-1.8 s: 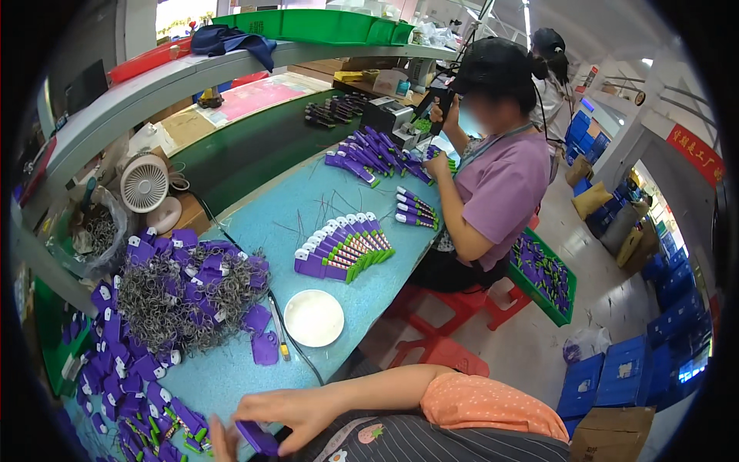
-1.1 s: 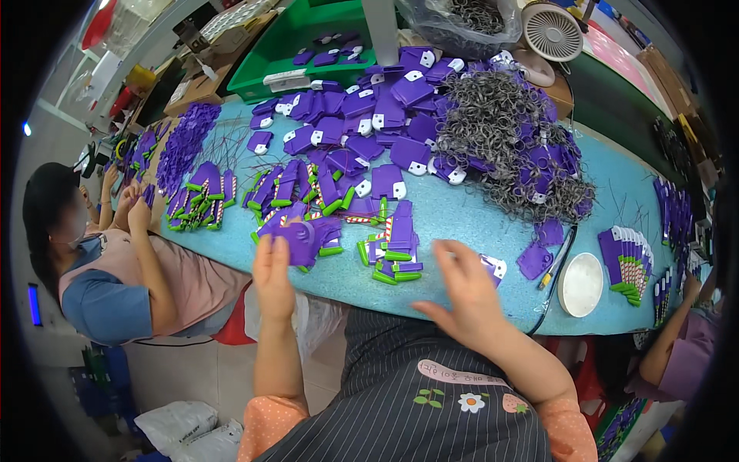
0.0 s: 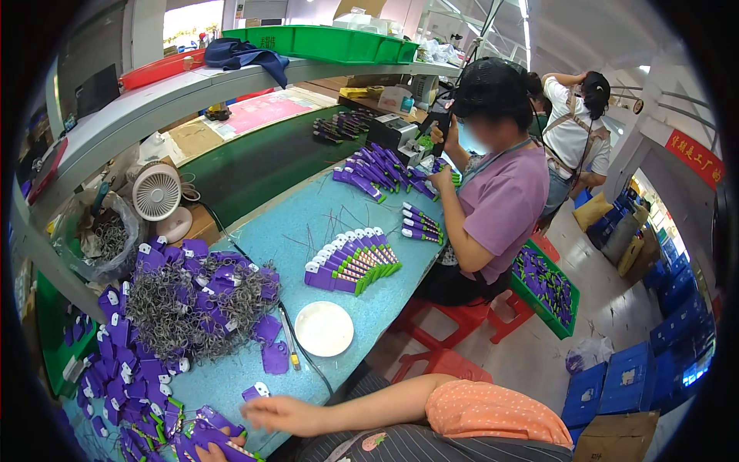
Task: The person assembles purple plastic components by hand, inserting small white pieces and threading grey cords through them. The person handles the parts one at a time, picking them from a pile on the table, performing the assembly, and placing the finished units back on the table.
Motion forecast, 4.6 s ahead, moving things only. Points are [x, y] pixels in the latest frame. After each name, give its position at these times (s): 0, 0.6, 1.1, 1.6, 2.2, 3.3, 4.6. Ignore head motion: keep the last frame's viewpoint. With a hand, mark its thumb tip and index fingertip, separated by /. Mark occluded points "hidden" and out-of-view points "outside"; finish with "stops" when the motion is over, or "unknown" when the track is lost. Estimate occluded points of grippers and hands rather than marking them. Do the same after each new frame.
purple base shell: [208, 438] [272, 439] [258, 440] [271, 440] [255, 441] [266, 435] [253, 455]
purple wing with green tip and wire: [236, 452] [297, 459] [284, 457] [289, 453] [279, 455] [293, 451] outside
left hand: [211, 444]/[209, 430] [272, 444]/[276, 429] [270, 447]/[259, 431] [285, 446]/[275, 431] [268, 445]/[255, 433] [278, 445]/[264, 426] [262, 461]/[253, 447]
right hand: [250, 420]/[244, 421] [264, 410]/[253, 404] [272, 426]/[260, 421] [276, 424]/[276, 418] [268, 435]/[255, 421] [283, 428]/[280, 425] [323, 348]/[321, 343]

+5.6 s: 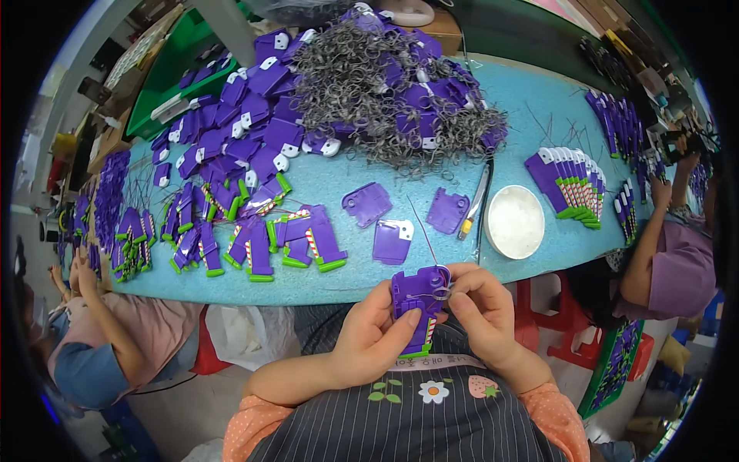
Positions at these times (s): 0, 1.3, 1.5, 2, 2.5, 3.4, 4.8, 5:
purple cover with white corner: [393, 241] [393, 241] [393, 241] [393, 241] [395, 238] [402, 312] [339, 256] [378, 281]
purple base shell: [419, 291] [421, 330] [383, 287] [380, 293] [377, 308] [398, 317] [332, 261] [375, 287]
purple wing with green tip and wire: [417, 335] [401, 367] [390, 335] [397, 334] [381, 355] [397, 354] [375, 287] [405, 306]
metal torsion spring: [440, 292] [440, 323] [396, 275] [391, 282] [387, 295] hidden hidden hidden
left hand: [417, 316]/[428, 281] [408, 349]/[427, 325] [384, 310]/[397, 281] [389, 318]/[386, 282] [380, 332]/[384, 297] [395, 329]/[404, 307] [350, 270]/[353, 247] [375, 285]/[371, 262]
right hand: [457, 297]/[453, 296] [442, 313]/[445, 306] [420, 300]/[413, 280] [396, 301]/[391, 287] [405, 242]/[416, 216] [415, 310]/[424, 269] [395, 310]/[396, 300] [403, 304]/[407, 300]

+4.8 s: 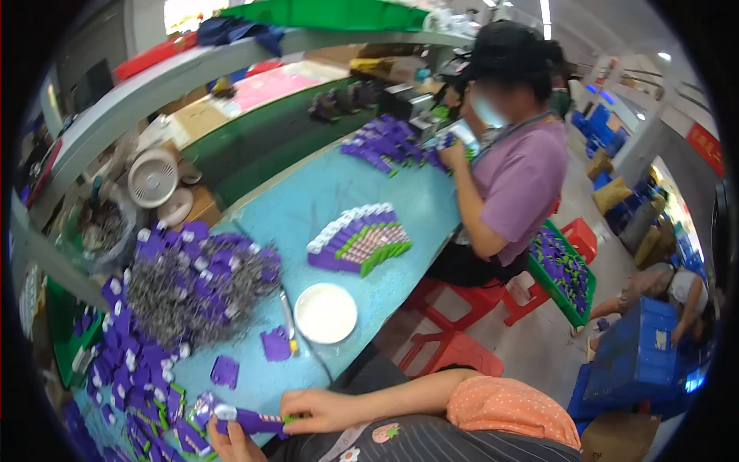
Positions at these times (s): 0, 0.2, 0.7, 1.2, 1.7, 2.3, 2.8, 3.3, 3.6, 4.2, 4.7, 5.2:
purple cover with white corner: [231, 418] [266, 418] [281, 412] [317, 261] [323, 253] stops
purple base shell: [229, 424] [269, 423] [291, 415] [321, 262] hidden hidden hidden hidden hidden hidden hidden hidden
purple wing with green tip and wire: [267, 424] [300, 422] [304, 419] [341, 266] [352, 261] stops
purple cover with white corner: hidden hidden hidden hidden [198, 407] [283, 422] [267, 399] [269, 385] stops
purple base shell: hidden hidden hidden hidden [197, 413] [273, 428] [195, 436] [217, 416] [217, 424] [260, 415] [270, 416] [274, 418]
purple wing with green tip and wire: [225, 411] [225, 411] [225, 411] [225, 411] [225, 411] [225, 411] [225, 411] [234, 390] [256, 447] [283, 436] stops
left hand: [243, 423]/[236, 408] [269, 422]/[256, 409] [298, 429]/[269, 405] [172, 380]/[158, 374] [194, 416]/[200, 414] [284, 446]/[260, 412] [193, 441]/[194, 432] [219, 423]/[217, 407] [226, 435]/[223, 416] [265, 423]/[267, 406] [275, 424]/[278, 408] [285, 427]/[281, 410]
right hand: [288, 430]/[289, 423] [292, 423]/[297, 418] [303, 405]/[296, 395] [331, 261]/[336, 250] [286, 412]/[247, 406] [294, 446]/[257, 407] [271, 423]/[226, 398] [266, 394]/[257, 382] [280, 423]/[268, 415] [287, 401]/[283, 404] [292, 426]/[291, 424] [280, 404]/[276, 398]

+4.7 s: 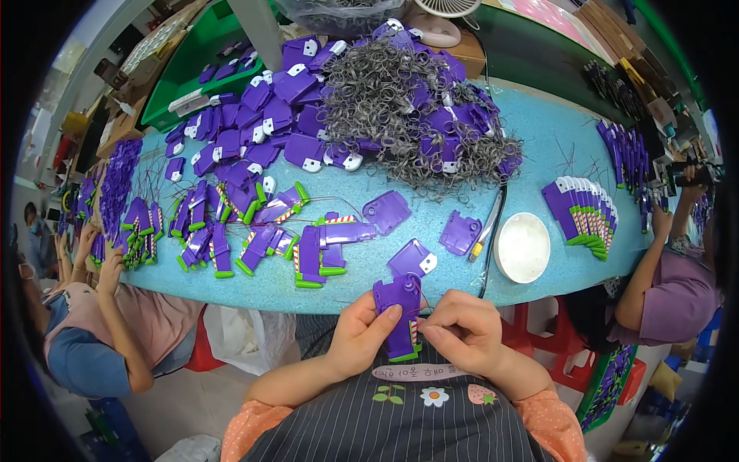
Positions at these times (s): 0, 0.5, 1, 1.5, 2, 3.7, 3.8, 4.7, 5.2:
purple base shell: [397, 296] [399, 302] [430, 332] [401, 299] [389, 293] [394, 257] [403, 270] [399, 282] [428, 308]
purple wing with green tip and wire: [402, 338] [399, 334] [401, 333] [404, 331] [406, 330] hidden hidden [407, 322] [420, 345]
metal torsion spring: hidden hidden hidden hidden hidden [453, 233] [455, 233] [547, 255] [447, 306]
left hand: [398, 309]/[410, 294] [400, 317]/[409, 297] [415, 343]/[424, 323] [391, 306]/[394, 284] [390, 311]/[395, 282] [397, 261]/[400, 237] [401, 264]/[408, 244] [399, 302]/[409, 271] [419, 327]/[437, 302]
right hand: [427, 330]/[427, 327] [426, 295]/[431, 287] [427, 295]/[431, 281] [404, 297]/[398, 274] [406, 296]/[401, 281] [472, 226]/[464, 228] [475, 225]/[466, 228] [555, 267]/[555, 265] [458, 312]/[459, 306]

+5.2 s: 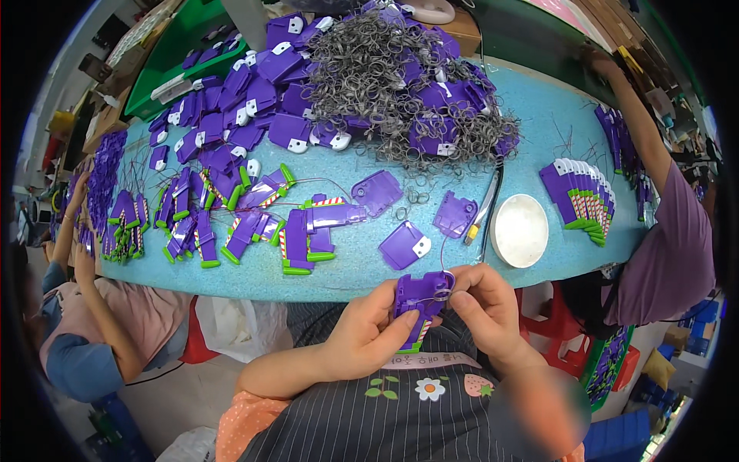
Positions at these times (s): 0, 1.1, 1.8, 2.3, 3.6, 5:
purple cover with white corner: [405, 245] [412, 322] [401, 314] [395, 321] [394, 302] hidden
purple base shell: [421, 295] [398, 320] [398, 318] [388, 327] [394, 311] hidden
purple wing with green tip and wire: [413, 335] [396, 364] [392, 356] [399, 348] hidden hidden
metal torsion spring: [441, 292] [418, 302] hidden hidden hidden hidden
purple cover with white corner: [290, 133] [290, 133] [290, 133] [290, 133] [290, 133] [390, 300]
left hand: [412, 316]/[431, 288] [398, 347]/[410, 308] [394, 330]/[405, 310] [386, 336]/[395, 316] [395, 321]/[388, 289] [355, 299]/[363, 272]
right hand: [453, 299]/[454, 292] [435, 322]/[434, 300] [420, 303]/[427, 283] [403, 327]/[413, 318] [405, 319]/[407, 300] [385, 318]/[396, 260]

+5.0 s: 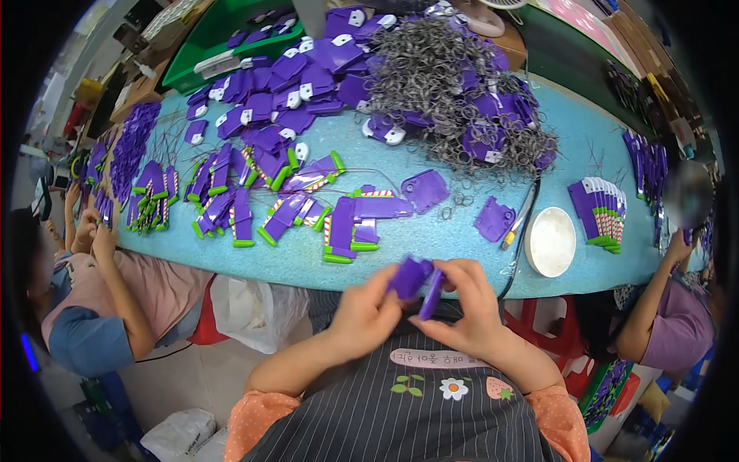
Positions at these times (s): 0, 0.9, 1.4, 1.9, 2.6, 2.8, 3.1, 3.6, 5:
purple cover with white corner: [432, 295] [433, 259] stops
purple base shell: [409, 278] [395, 267] [430, 311] [435, 311] [408, 296] [409, 296] [413, 298] [420, 307] [415, 300]
purple wing with green tip and wire: [341, 229] [396, 309] [409, 342] [413, 348] [411, 331] [413, 327] [418, 324] [425, 333] [417, 335]
left hand: [394, 292]/[404, 266] [387, 273]/[405, 265] [422, 319]/[432, 304] [426, 318]/[439, 306] [407, 314]/[420, 291] [410, 312]/[419, 290] [415, 314]/[421, 289] [420, 321]/[428, 296] [413, 317]/[424, 299]
right hand: [422, 313]/[442, 256] [408, 296]/[406, 270] [453, 230]/[435, 224] [455, 248]/[438, 246] [440, 287]/[447, 282] [439, 287]/[447, 281] [440, 287]/[448, 285] [444, 298]/[458, 298] [441, 292]/[449, 290]

